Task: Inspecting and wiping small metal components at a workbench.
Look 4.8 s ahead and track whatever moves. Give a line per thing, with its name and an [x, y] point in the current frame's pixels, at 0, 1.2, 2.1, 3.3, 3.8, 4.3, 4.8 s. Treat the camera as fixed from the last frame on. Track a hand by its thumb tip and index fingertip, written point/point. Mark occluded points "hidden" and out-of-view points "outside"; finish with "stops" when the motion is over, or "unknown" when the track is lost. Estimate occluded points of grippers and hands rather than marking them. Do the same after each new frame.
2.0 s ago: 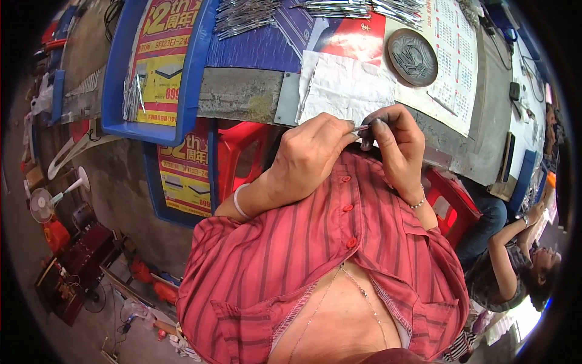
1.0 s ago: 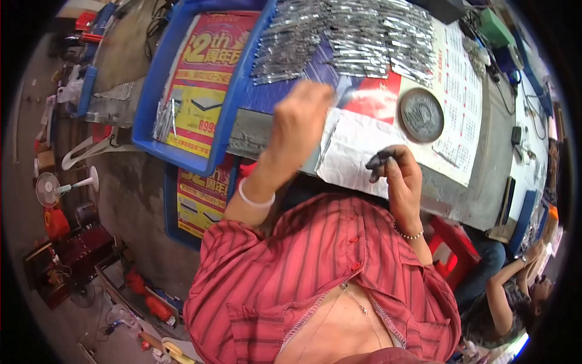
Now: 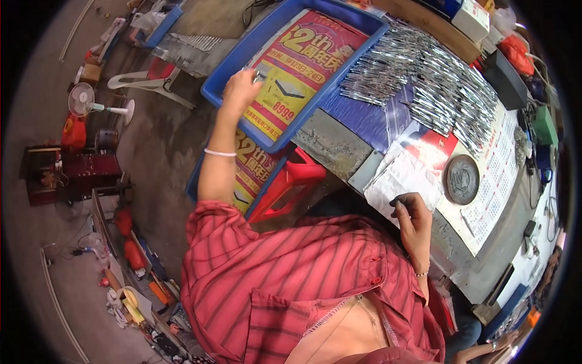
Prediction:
slim silver metal component: [256, 76] [371, 180] [413, 222] [416, 222] [415, 213] [418, 206] [419, 204]
left hand: [265, 83]/[259, 77] [365, 189]/[374, 175] [404, 225]/[409, 219] unknown
right hand: [399, 206]/[399, 204] [460, 181]/[461, 177] [435, 223]/[434, 220] [428, 224]/[426, 220] [426, 212]/[421, 212] [427, 206]/[422, 206] [428, 204]/[423, 202]

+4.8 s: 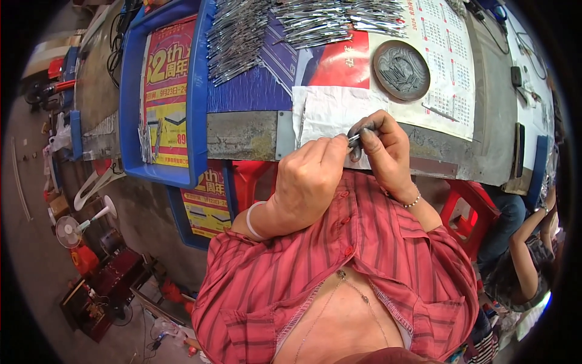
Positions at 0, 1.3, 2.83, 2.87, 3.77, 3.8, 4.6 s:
slim silver metal component: hidden hidden [145, 133] [143, 135] [343, 160] [344, 160] [341, 170]
left hand: [338, 155]/[341, 139] [243, 11]/[240, 8] [159, 134]/[155, 124] [162, 135]/[158, 125] [337, 169]/[341, 159] [337, 170]/[340, 160] [334, 172]/[337, 165]
right hand: [363, 132]/[360, 132] [358, 138]/[356, 139] [412, 70]/[413, 63] [413, 71]/[415, 65] [369, 163]/[364, 151] [369, 164]/[365, 152] [365, 166]/[363, 151]

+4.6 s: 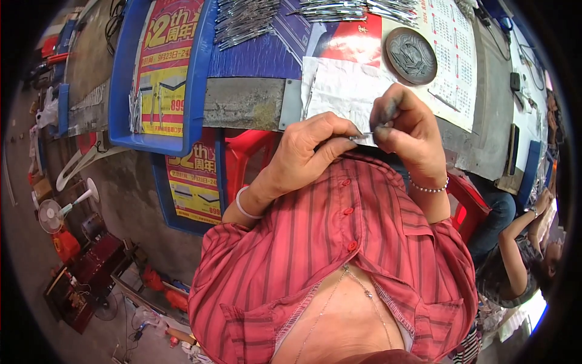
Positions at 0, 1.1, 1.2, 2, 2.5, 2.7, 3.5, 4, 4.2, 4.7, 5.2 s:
slim silver metal component: [358, 137] [359, 144] [359, 146] [356, 142] [355, 142] [355, 141] [307, 43] hidden hidden hidden hidden
left hand: [348, 140]/[353, 133] [346, 148]/[349, 140] [344, 150]/[348, 142] [339, 150]/[344, 137] [338, 149]/[344, 137] [338, 149]/[343, 136] [296, 56]/[293, 49] outside outside [158, 92]/[152, 87] [168, 98]/[162, 99]
right hand: [384, 135]/[383, 118] [384, 148]/[387, 129] [383, 152]/[384, 134] [371, 138]/[374, 138] [366, 137]/[373, 140] [365, 134]/[371, 139] [384, 99]/[376, 103] [376, 121]/[376, 121] [376, 122]/[377, 123] [354, 117]/[357, 119] [365, 129]/[365, 125]

